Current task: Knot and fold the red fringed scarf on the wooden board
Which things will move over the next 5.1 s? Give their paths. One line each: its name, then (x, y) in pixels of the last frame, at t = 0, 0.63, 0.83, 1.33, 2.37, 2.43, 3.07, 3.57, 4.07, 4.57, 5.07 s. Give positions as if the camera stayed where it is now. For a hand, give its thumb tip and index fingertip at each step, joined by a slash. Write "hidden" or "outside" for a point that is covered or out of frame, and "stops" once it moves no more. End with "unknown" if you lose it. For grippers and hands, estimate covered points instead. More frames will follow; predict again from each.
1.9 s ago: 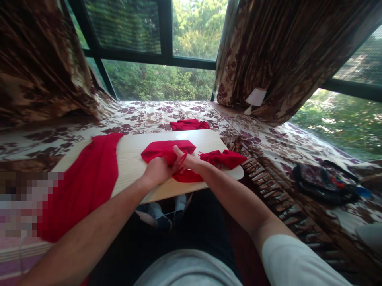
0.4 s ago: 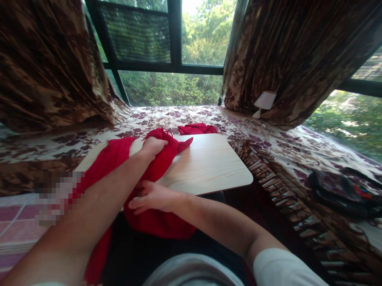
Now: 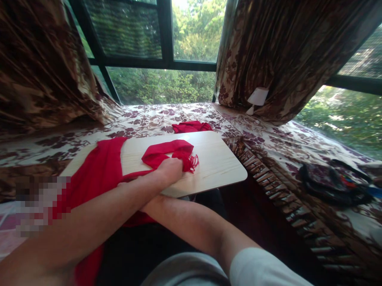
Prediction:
red fringed scarf: (164, 153) (169, 158) (170, 159) (166, 163) (162, 167) (161, 167) (162, 169) stops
left hand: (181, 166)/(182, 166) (180, 176)/(183, 168) (179, 174)/(180, 168) (181, 183)/(179, 167) (151, 177)/(145, 179) (152, 178)/(149, 179) (147, 177)/(144, 179) (144, 178)/(150, 180) (141, 189)/(142, 187) (146, 187)/(141, 186) (136, 210)/(138, 209)

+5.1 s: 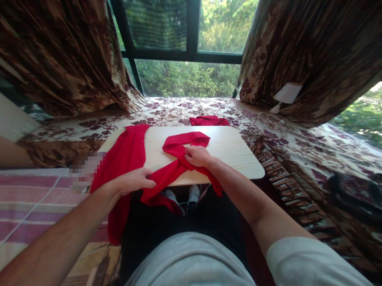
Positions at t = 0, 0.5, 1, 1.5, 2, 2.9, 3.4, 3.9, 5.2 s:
red fringed scarf: (180, 157) (180, 157) (175, 160) (181, 160) (179, 158) (187, 155) (190, 152) (184, 150) (185, 155)
left hand: (157, 187)/(159, 187) (151, 199)/(157, 197) (165, 140)/(175, 138) (168, 137)/(178, 137) (166, 137)/(181, 139) unknown
right hand: (186, 155)/(187, 155) (185, 155)/(188, 155) (186, 157)/(186, 153) (184, 157)/(185, 153) (183, 161)/(190, 162) (182, 130)/(180, 129) (187, 90)/(188, 94) (182, 85)/(188, 89) (195, 82)/(193, 85)

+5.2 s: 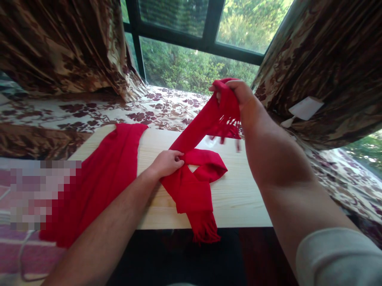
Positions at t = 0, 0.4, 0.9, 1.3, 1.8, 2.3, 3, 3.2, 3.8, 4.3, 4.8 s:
red fringed scarf: (190, 179) (191, 179) (194, 179) (198, 177) (196, 175) (194, 174) (190, 171) (190, 170) (191, 170) (191, 171) (193, 177)
left hand: (182, 161)/(184, 158) (184, 156)/(182, 151) (185, 159)/(184, 156) (187, 166)/(185, 166) (185, 166)/(185, 160) (185, 162)/(186, 149) (177, 158)/(176, 146) stops
right hand: (219, 83)/(215, 86) (243, 105)/(241, 106) (261, 150)/(259, 150) (272, 151)/(270, 153) (259, 162)/(256, 160) (203, 164)/(207, 149) (200, 160)/(203, 148) (199, 159)/(202, 147) (243, 160)/(250, 158) (250, 159)/(254, 156) (228, 151)/(223, 144)

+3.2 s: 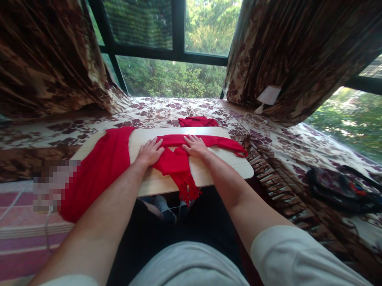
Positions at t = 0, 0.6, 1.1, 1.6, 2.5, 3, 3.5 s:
red fringed scarf: (177, 156) (178, 157) (177, 157) (177, 158) (174, 164) (176, 171) (173, 167)
right hand: (182, 145)/(184, 137) (220, 142)/(225, 139) (223, 139)/(226, 136) (197, 129)/(193, 125) (175, 154)/(174, 156) (168, 161)/(164, 163) (180, 159)/(175, 158)

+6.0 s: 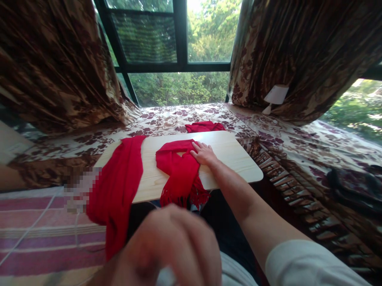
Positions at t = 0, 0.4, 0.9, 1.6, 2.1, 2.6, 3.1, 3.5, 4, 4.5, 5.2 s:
left hand: (192, 222)/(215, 211) (198, 165)/(193, 156) (197, 167)/(194, 157) (198, 165)/(191, 155) (198, 165)/(191, 156) (198, 165)/(191, 155) (198, 164)/(191, 159) (181, 158)/(174, 149) (180, 156)/(178, 150) (178, 156)/(178, 150) (173, 153)/(171, 146)
right hand: (191, 151)/(193, 142) (193, 150)/(194, 142) (197, 149)/(197, 140) (195, 151)/(195, 144) (197, 152)/(195, 144) (196, 152)/(196, 144) (197, 151)/(196, 146) (192, 155)/(192, 146) (185, 156)/(183, 150) (179, 167)/(181, 156) (193, 153)/(193, 146)

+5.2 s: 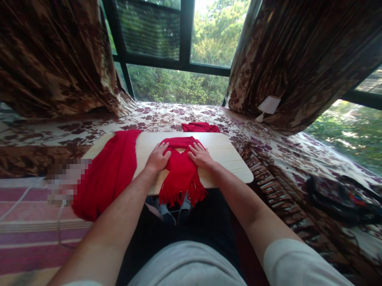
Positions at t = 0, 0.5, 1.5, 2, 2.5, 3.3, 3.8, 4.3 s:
left hand: (169, 151)/(168, 143) (162, 162)/(160, 154) (162, 165)/(160, 158) (161, 164)/(160, 157) (162, 164)/(160, 157) (183, 159)/(182, 155) (184, 160)/(184, 158) (183, 155)/(183, 152)
right hand: (189, 152)/(189, 145) (217, 151)/(216, 153) (190, 185)/(178, 175) (176, 193)/(163, 177) (183, 183)/(177, 182) (212, 133)/(209, 129) (192, 145)/(192, 143) (186, 151)/(184, 151)

